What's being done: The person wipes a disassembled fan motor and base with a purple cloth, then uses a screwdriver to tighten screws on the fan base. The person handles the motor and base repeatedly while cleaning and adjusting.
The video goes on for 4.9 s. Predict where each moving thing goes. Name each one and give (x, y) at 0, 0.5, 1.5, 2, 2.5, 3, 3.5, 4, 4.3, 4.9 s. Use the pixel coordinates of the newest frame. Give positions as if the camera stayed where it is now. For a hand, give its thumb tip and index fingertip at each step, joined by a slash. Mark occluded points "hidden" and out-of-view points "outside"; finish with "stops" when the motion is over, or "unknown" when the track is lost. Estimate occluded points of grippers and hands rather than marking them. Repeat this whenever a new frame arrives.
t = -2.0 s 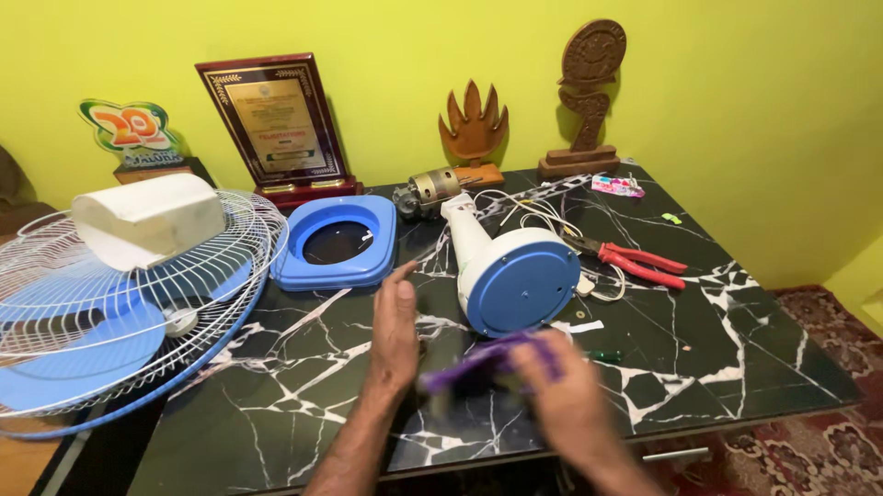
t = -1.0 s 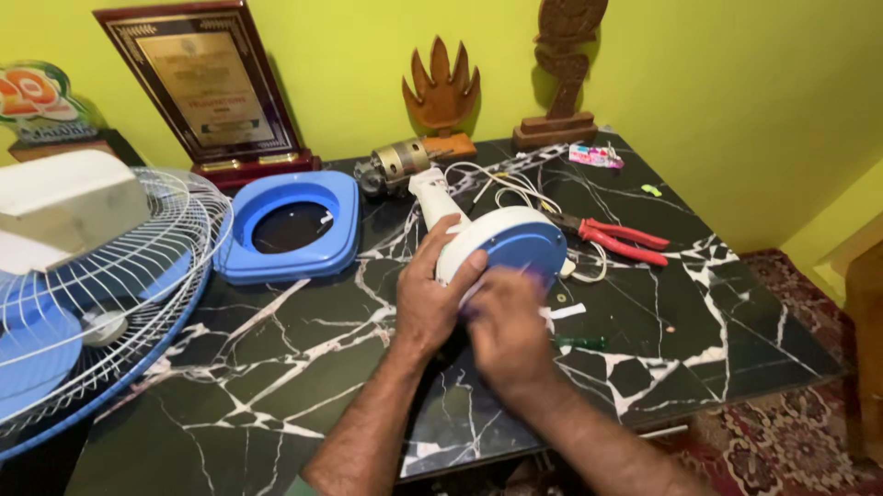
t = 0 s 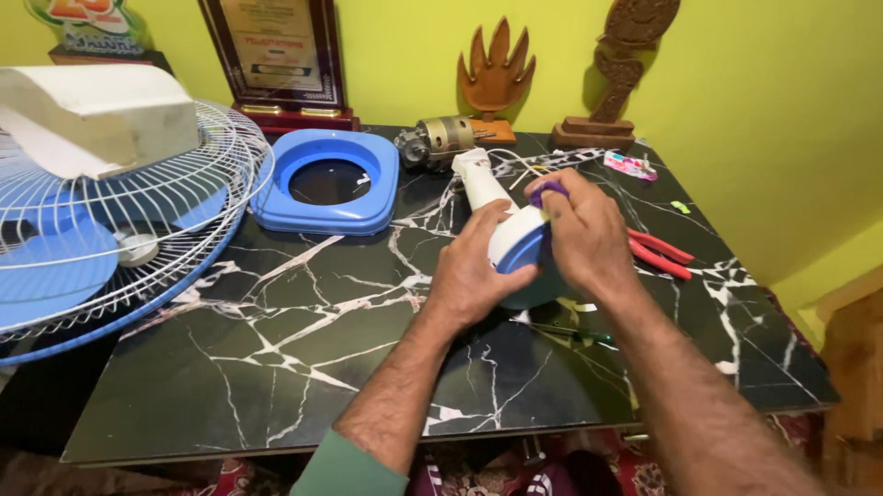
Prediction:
purple cloth: (546, 197) (555, 197) (586, 224) (570, 242) (519, 175) (511, 189) (494, 127) (490, 167) (520, 207) (494, 182)
white and blue fan base with motor: (494, 209) (493, 209) (499, 206) (484, 202) (467, 172) (462, 175) (490, 179) (501, 178) (506, 182) (502, 186)
left hand: (533, 273)/(506, 205) (534, 274)/(502, 206) (526, 251)/(498, 196) (487, 163)/(491, 190) (476, 192)/(449, 197) (487, 204)/(472, 219) (534, 214)/(516, 220) (542, 201)/(518, 209) (542, 215)/(507, 216) (545, 214)/(518, 220)
right hand: (552, 193)/(537, 189) (568, 185)/(554, 201) (614, 187)/(578, 200) (584, 194)/(569, 214) (517, 158)/(499, 144) (509, 177)/(501, 173) (492, 133)/(493, 126) (479, 163)/(485, 155) (500, 204)/(509, 192) (491, 170)/(508, 167)

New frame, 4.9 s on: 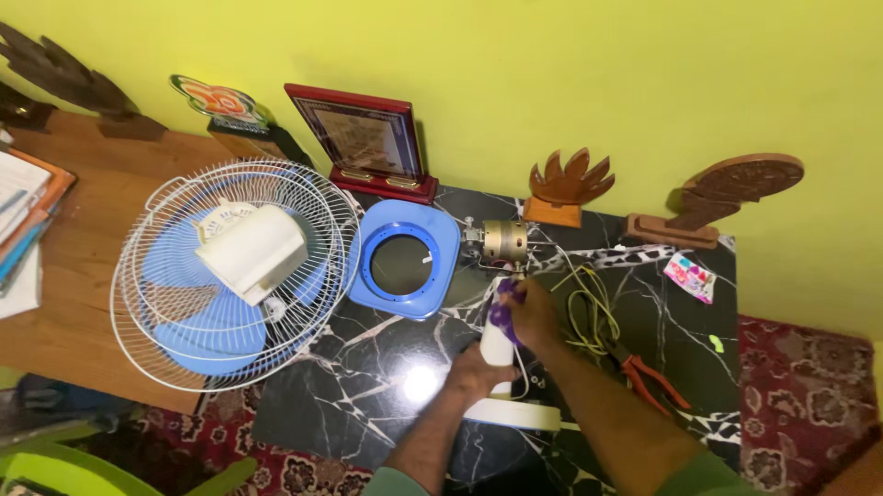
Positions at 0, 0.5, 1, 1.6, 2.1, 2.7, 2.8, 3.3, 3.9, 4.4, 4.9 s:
purple cloth: (504, 311) (528, 320) (537, 275) (542, 265) (586, 295) (563, 398) (610, 405) (533, 257) (580, 310) (556, 303) (556, 302)
white and blue fan base with motor: (499, 333) (496, 327) (506, 322) (514, 313) (535, 280) (518, 336) (518, 331) (512, 323) (522, 331) (523, 336) (524, 344)
left hand: (516, 376)/(506, 358) (507, 353)/(497, 345) (467, 237)/(478, 249) (482, 233)/(489, 237) (499, 249)/(511, 221) (471, 299)/(478, 258) (468, 299)/(470, 256) (473, 284)/(459, 269) (509, 289)/(467, 277) (508, 290)/(491, 273) (524, 300)/(508, 283)
right hand: (505, 300)/(519, 299) (542, 309)/(543, 300) (539, 233)/(527, 248) (550, 236)/(546, 233) (598, 268)/(600, 256) (554, 371)/(559, 353) (605, 370)/(612, 353) (535, 262)/(540, 262) (523, 246)/(521, 244) (533, 250)/(512, 247) (545, 275)/(523, 281)

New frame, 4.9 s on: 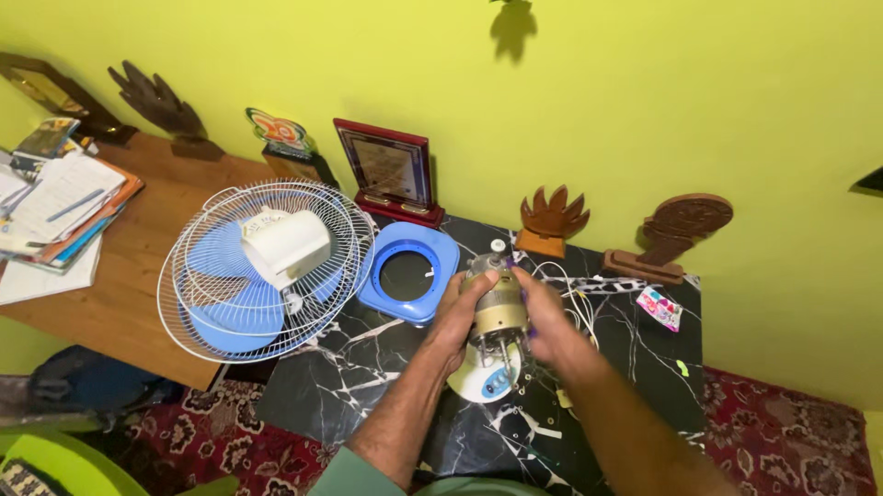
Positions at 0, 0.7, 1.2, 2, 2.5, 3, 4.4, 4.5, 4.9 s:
purple cloth: (524, 296) (507, 304) (526, 316) (519, 262) (527, 293) (532, 321) (520, 287) (524, 296) (531, 337)
left hand: (494, 275)/(486, 273) (493, 274)/(495, 274) (508, 279)/(467, 251) (522, 272)/(492, 245) (517, 268)/(494, 237) (532, 282)/(496, 245) (520, 285)/(484, 256) (516, 284)/(487, 255) (485, 284)/(470, 258)
right hand: (516, 271)/(501, 280) (515, 321)/(494, 298) (519, 303)/(522, 293) (517, 261)/(513, 250) (520, 293)/(527, 276) (519, 308)/(521, 292) (508, 253)/(500, 252) (514, 265)/(507, 263) (528, 326)/(526, 319)

